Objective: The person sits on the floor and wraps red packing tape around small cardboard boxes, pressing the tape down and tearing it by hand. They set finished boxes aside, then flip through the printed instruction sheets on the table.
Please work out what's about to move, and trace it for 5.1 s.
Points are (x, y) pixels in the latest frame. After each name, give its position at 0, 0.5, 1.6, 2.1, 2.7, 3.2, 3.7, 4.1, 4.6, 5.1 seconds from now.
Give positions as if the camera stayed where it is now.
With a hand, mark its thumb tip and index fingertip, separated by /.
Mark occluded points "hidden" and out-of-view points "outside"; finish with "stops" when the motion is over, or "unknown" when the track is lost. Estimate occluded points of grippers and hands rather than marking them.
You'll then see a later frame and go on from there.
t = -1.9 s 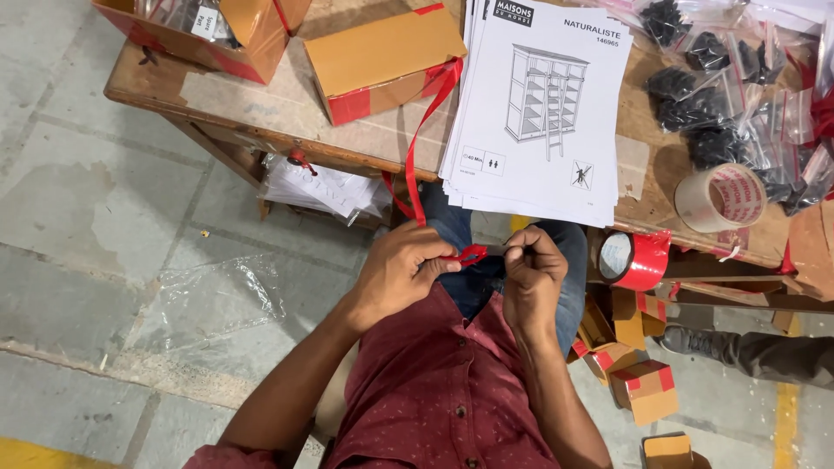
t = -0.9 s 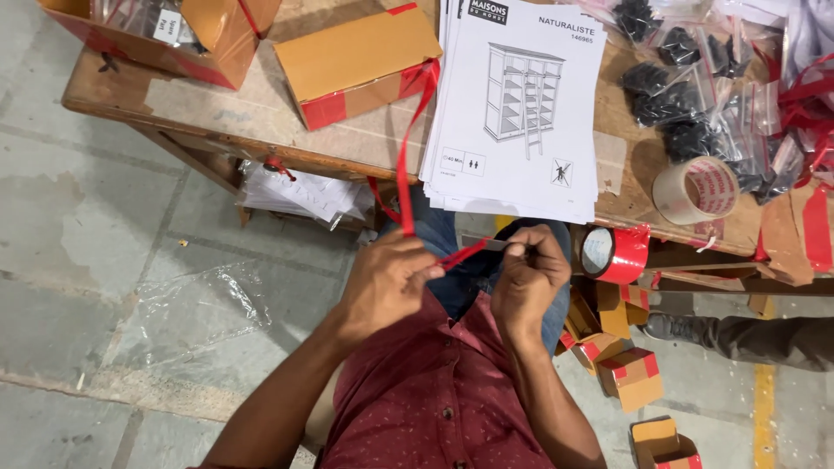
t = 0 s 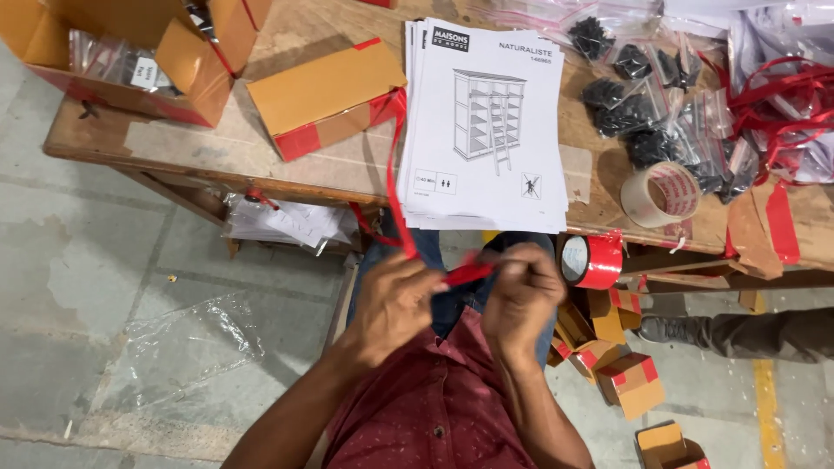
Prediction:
small brown cardboard box with red tape: (327, 98) (327, 98) (348, 94) (329, 111) (358, 122) stops
red packing tape roll: (590, 261) (590, 261) (590, 261) (590, 261) (584, 272) (581, 275) (584, 286) (585, 290) (586, 291) (581, 363)
metal cutter blade: (485, 259) (597, 203) hidden (580, 216) stops
red ribbon: (392, 189) (357, 204) (516, 175) (466, 205) (471, 199) stops
left hand: (429, 280)/(435, 284) (397, 295)/(403, 279) (620, 296)/(633, 280) (578, 312)/(596, 298) (569, 370)/(603, 362) (583, 379)/(614, 376) (511, 319)/(530, 308) (535, 316)/(557, 305) (582, 333)/(606, 327) (437, 207)/(449, 188)
right hand: (509, 256)/(509, 261) (626, 220)/(631, 216) (585, 217)/(589, 191) (672, 274)/(682, 263) (595, 268)/(602, 263) (593, 268)/(604, 257) (615, 273)/(615, 269) (610, 281)/(605, 276) (606, 274)/(600, 275) (592, 338)/(587, 335)

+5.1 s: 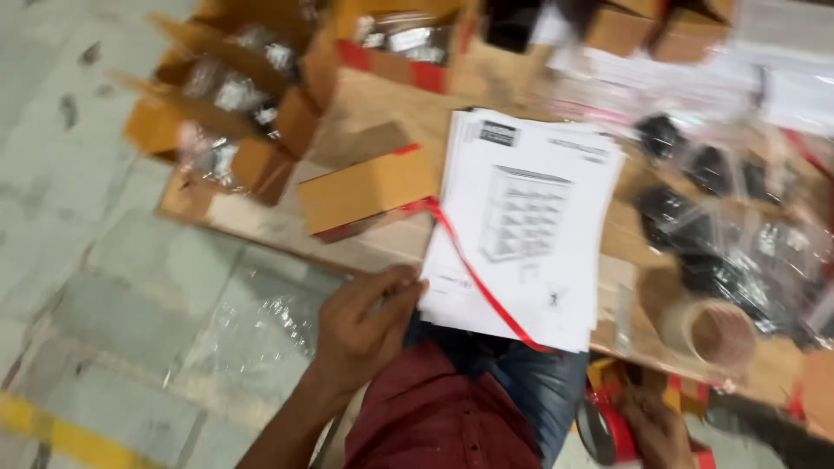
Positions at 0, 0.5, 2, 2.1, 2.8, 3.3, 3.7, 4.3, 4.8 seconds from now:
small brown cardboard box with red tape: (367, 190) (334, 177) (441, 209) stops
red packing tape roll: (607, 427) hidden (494, 348) (487, 339) (462, 331) (465, 306) (475, 326) (461, 327) (491, 308)
red ribbon: (482, 287) (482, 287) (482, 287) (482, 287) (537, 277) (577, 275) (512, 290) (585, 187) (567, 199)
left hand: (412, 298)/(423, 284) (368, 211)/(353, 173) (484, 285)/(483, 234) (489, 319)/(484, 259) (466, 313)/(468, 302) (471, 279)/(473, 270) (480, 297)/(479, 296) (466, 302)/(472, 292) (493, 272)/(495, 273)

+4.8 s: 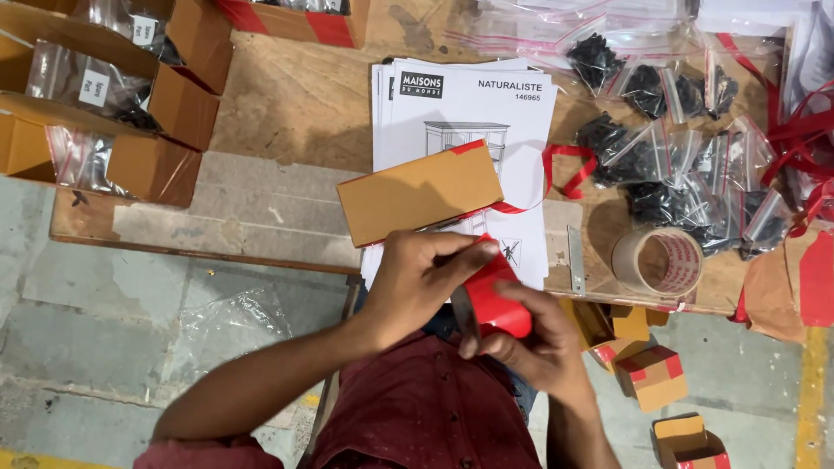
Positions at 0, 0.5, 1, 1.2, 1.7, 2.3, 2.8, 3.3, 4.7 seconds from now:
small brown cardboard box with red tape: (420, 193) (414, 187) (417, 196) (414, 189) (415, 199) (426, 200) (429, 205) stops
red packing tape roll: (491, 297) (500, 254) (493, 250) (493, 252) (490, 261) (483, 286) stops
red ribbon: (563, 154) (563, 154) (563, 154) (563, 154) (563, 154) (585, 171) (587, 170) (588, 165) (585, 172)
left hand: (489, 251)/(491, 249) (469, 115)/(470, 125) (461, 134)/(453, 129) (464, 154)/(481, 114) (458, 241)/(504, 220) (470, 265)/(498, 241) (470, 268)/(499, 251) (467, 270)/(498, 257) (436, 224)/(489, 158)
right hand: (494, 339)/(502, 286) (488, 242)/(474, 233) (483, 237)/(471, 227) (481, 246)/(470, 233) (506, 257)/(534, 220) (509, 221)/(508, 200) (510, 213)/(508, 190) (507, 219)/(507, 200) (490, 236)/(522, 185)

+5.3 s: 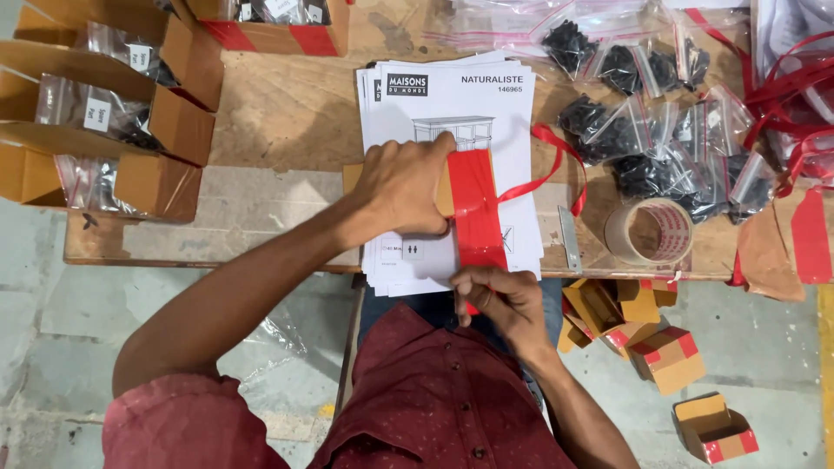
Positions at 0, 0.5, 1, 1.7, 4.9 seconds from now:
small brown cardboard box with red tape: (420, 190) (428, 212) (431, 238) (429, 257) (480, 298)
red packing tape roll: (482, 280) (494, 280) (502, 281) (500, 298) hidden
red ribbon: (553, 143) (553, 143) (553, 143) (553, 143) (561, 280)
left hand: (431, 225)/(440, 156) (447, 257)/(457, 177) (458, 285)/(465, 200) (502, 256)/(510, 159) (486, 296)/(461, 186)
right hand: (467, 288)/(453, 284) (479, 286)/(466, 284) (485, 297)/(475, 290) (481, 307)/(469, 301) unknown

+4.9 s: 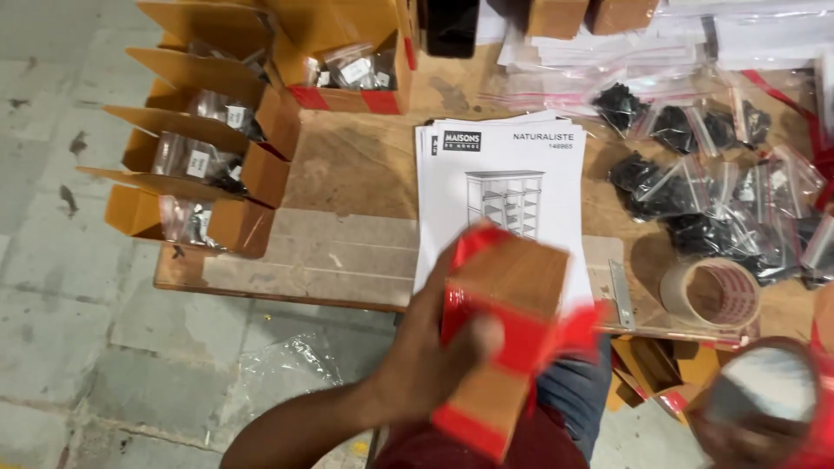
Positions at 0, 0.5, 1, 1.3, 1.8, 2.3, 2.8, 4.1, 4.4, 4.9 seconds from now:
small brown cardboard box with red tape: (499, 336) (476, 305) (476, 142) (554, 103) (515, 208) (498, 212) (498, 212) (508, 218) (512, 215) (508, 202)
red packing tape roll: hidden (560, 291) (641, 313) (641, 333) (581, 327) (488, 324) (491, 293) (501, 309) (497, 317) (514, 315)
red ribbon: (580, 328) (577, 198) (575, 112) (692, 56) (664, 135) stops
left hand: (504, 334)/(491, 234) (477, 277)/(464, 211) (564, 152)/(521, 57) (641, 123)/(604, 32) (500, 264)/(462, 160) (486, 303)/(491, 283) (452, 179)/(458, 181) (462, 281)/(442, 177) (461, 274)/(440, 175) (463, 260)/(457, 180)

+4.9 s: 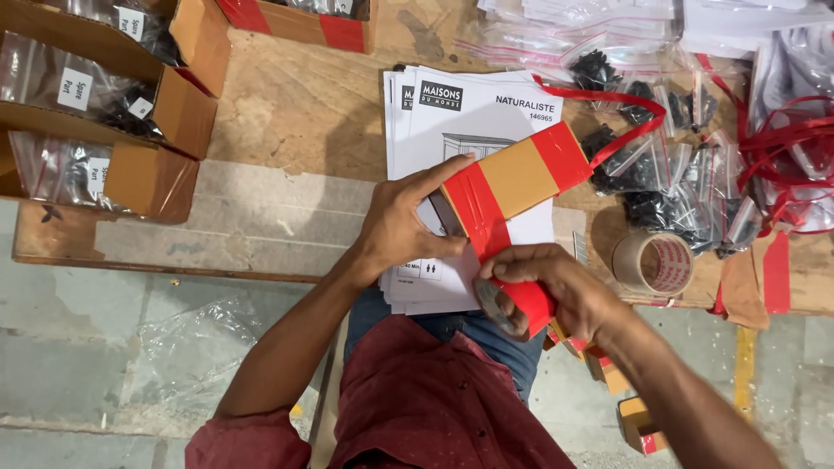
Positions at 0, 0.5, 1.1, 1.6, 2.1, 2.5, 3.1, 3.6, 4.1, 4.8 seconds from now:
small brown cardboard box with red tape: (509, 180) (514, 176) (507, 182) (506, 190) (506, 190) (506, 190) (506, 190) (506, 190) (506, 199) (505, 186)
red packing tape roll: (513, 302) (516, 284) (499, 303) (505, 313) (507, 321) (508, 325) (508, 332) (493, 358) (464, 399) (453, 402)
metal cutter blade: (580, 250) (580, 250) (580, 250) (579, 289) (549, 266) (518, 258) (507, 270) (546, 269) (494, 268) (476, 254)
left hand: (460, 242)/(467, 154) (470, 237)/(504, 196) (456, 255)/(494, 249) (482, 275)/(444, 219) (492, 275)/(478, 221) (484, 277)/(477, 219) (485, 282)/(472, 217) (491, 313)/(449, 244) (471, 365)/(423, 285) (459, 369)/(415, 288)
right hand: (504, 273)/(487, 275) (502, 243)/(488, 238) (579, 304)/(595, 284) (598, 332)/(600, 307) (585, 296)/(589, 284) (552, 272)/(535, 266) (545, 296)/(524, 276) (572, 267)/(576, 262) (514, 267)/(509, 260) (500, 246)/(496, 242)

